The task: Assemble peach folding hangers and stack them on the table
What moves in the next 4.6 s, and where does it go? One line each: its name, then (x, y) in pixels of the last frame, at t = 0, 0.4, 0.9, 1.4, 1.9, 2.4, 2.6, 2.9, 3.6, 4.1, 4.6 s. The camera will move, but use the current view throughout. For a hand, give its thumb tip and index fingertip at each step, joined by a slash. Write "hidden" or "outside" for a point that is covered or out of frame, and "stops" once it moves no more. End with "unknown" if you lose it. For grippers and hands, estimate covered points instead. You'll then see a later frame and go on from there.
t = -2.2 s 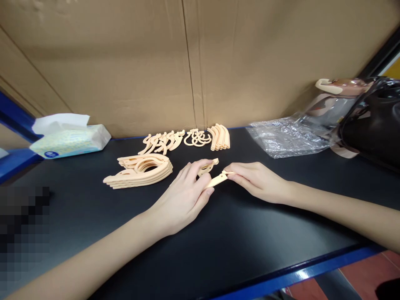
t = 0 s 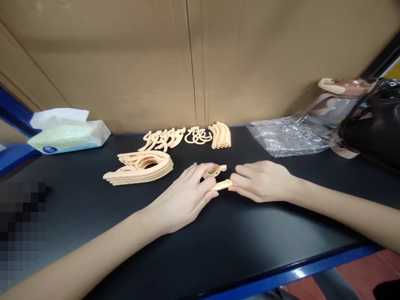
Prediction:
peach folding hanger: (213, 178) (207, 181) (204, 184) (203, 191) (203, 195) (203, 193) (203, 188) (211, 182) (233, 194) (230, 187) (223, 194)
peach notched hanger end piece: hidden hidden (229, 179) (227, 190) (219, 198) (212, 200) hidden hidden hidden hidden hidden
left hand: (216, 192)/(220, 193) (216, 193)/(212, 182) (204, 177)/(206, 168) (205, 178)/(202, 163) (201, 177)/(204, 165) (198, 173)/(205, 164) (199, 172)/(207, 163) (190, 178)/(209, 163) (217, 204)/(222, 169) (217, 202)/(222, 169) (217, 210)/(220, 172)
right hand: (230, 188)/(241, 183) (236, 196)/(238, 193) (234, 182)/(221, 180) (232, 204)/(223, 198) (232, 236)/(216, 208) (235, 220)/(217, 212) (235, 207)/(214, 203) (240, 177)/(217, 178) (230, 181)/(223, 177) (232, 164)/(229, 170) (231, 181)/(226, 174)

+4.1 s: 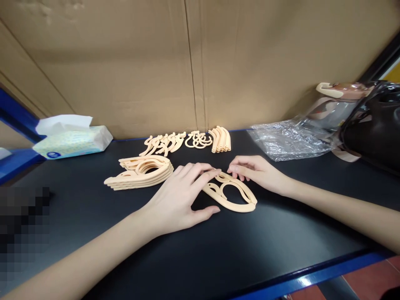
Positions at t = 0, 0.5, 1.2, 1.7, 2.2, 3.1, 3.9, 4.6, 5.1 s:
peach folding hanger: (229, 193) (223, 200) (217, 184) (216, 187) (215, 192) (215, 194) (214, 191) (141, 158) (143, 165)
left hand: (217, 208)/(221, 174) (217, 216)/(220, 177) (217, 206)/(211, 164) (217, 205)/(214, 166) (219, 212)/(216, 170) (221, 216)/(218, 167) (213, 207)/(221, 171) (146, 164)/(146, 141) (144, 171)/(147, 147)
right hand: (231, 169)/(229, 175) (230, 187)/(225, 179) (230, 176)/(236, 183) (228, 183)/(231, 183) (226, 190)/(229, 188) (227, 191)/(228, 190) (236, 157)/(228, 173) (229, 171)/(227, 177) (230, 172)/(228, 178)

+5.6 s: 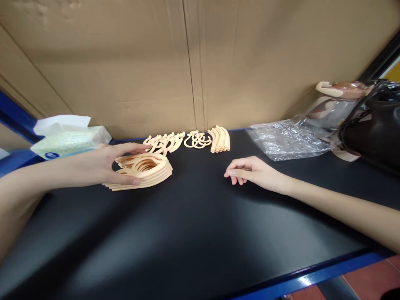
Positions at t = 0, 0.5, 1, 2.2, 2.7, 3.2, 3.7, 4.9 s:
left hand: (140, 175)/(143, 148) (140, 175)/(144, 147) (140, 178)/(145, 147) (134, 182)/(144, 150) (133, 184)/(143, 148) (131, 183)/(141, 149) (131, 183)/(143, 149) (145, 139)/(140, 139)

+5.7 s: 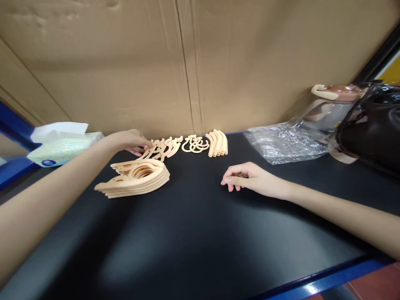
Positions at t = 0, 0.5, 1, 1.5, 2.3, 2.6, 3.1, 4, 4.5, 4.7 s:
pair of peach notched hanger end pieces: (148, 150) (145, 151) (139, 148) (183, 125) (211, 180) (214, 180) (210, 177) (210, 182) (211, 178) (211, 177)
left hand: (161, 145)/(151, 148) (159, 146)/(156, 149) (156, 140)/(150, 145) (194, 134)/(194, 138) (219, 182)/(222, 166) (221, 189)/(226, 162) (208, 187)/(210, 176) (206, 187)/(204, 184) (205, 185)/(208, 184) (204, 184)/(209, 183)
right hand: (226, 181)/(224, 187) (226, 182)/(224, 188) (227, 183)/(225, 189) (227, 176)/(222, 180) (225, 179)/(220, 173) (225, 181)/(223, 181) (226, 173)/(225, 173) (229, 183)/(229, 185) (228, 180)/(223, 180) (228, 180)/(223, 179)

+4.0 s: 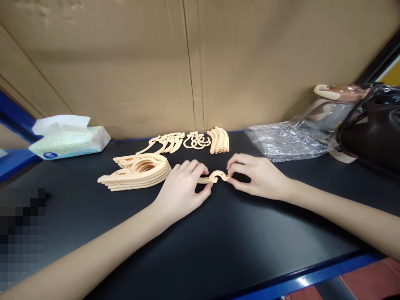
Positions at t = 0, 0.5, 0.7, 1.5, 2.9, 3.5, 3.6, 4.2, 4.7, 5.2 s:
peach hanger hook: hidden hidden hidden (204, 142) (213, 203) (199, 207) (199, 209) stops
pair of peach curved hanger arms: hidden hidden hidden hidden hidden hidden (225, 138) (225, 137) (230, 134) (234, 139)
left hand: (209, 181)/(207, 178) (207, 179)/(211, 178) (207, 178)/(211, 177) (202, 138)/(202, 143) (206, 216)/(207, 223) (184, 225)/(190, 225) (180, 225)/(191, 226) (185, 208)/(201, 208) (188, 208)/(204, 207) (187, 207)/(204, 207)
right hand: (231, 178)/(231, 179) (230, 174)/(225, 175) (230, 174)/(225, 174) (231, 174)/(224, 175) (238, 158)/(234, 160) (235, 153)/(232, 156) (233, 148)/(231, 150) (218, 132)/(226, 130) (226, 129)/(230, 125) (226, 131)/(233, 132)

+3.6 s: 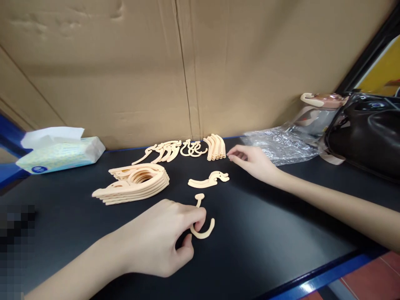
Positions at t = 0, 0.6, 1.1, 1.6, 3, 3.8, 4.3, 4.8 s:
pair of peach curved hanger arms: (223, 146) (222, 145) (227, 141) (231, 146) (239, 138) (229, 193) stops
left hand: (182, 238)/(193, 239) (187, 219)/(202, 218) (189, 219)/(205, 217) (188, 218)/(205, 217) (192, 218)/(203, 220) (193, 203)/(182, 213) (190, 210)/(181, 217) (193, 213)/(187, 219)
right hand: (231, 156)/(228, 157) (215, 140)/(222, 137) (223, 136)/(226, 132) (223, 139)/(230, 139) (233, 136)/(238, 126) (239, 194)/(237, 190) (237, 197)/(236, 192) (231, 197)/(229, 191)

